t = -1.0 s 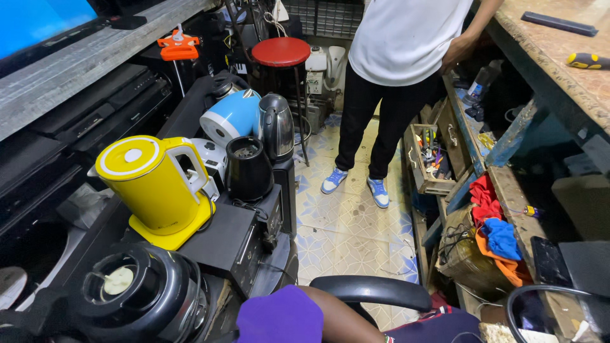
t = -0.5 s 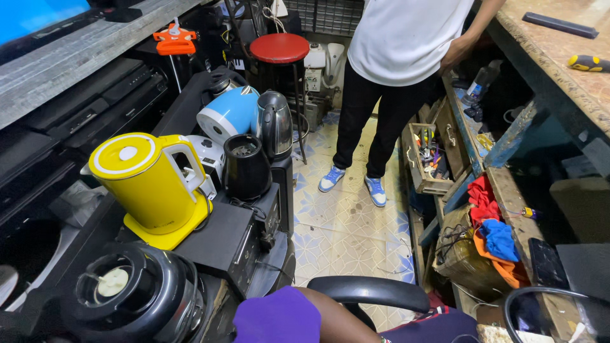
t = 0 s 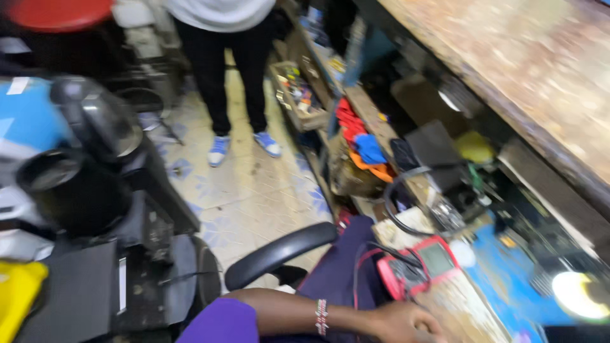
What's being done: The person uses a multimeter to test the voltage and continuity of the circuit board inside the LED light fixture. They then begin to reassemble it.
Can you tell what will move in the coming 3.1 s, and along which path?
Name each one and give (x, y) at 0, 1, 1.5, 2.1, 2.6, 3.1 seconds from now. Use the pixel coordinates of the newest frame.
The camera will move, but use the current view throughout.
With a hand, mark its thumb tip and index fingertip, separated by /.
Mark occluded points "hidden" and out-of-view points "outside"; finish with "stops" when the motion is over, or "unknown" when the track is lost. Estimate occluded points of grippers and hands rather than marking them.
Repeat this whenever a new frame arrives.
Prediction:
right hand: (410, 321)/(425, 308) outside outside outside outside outside

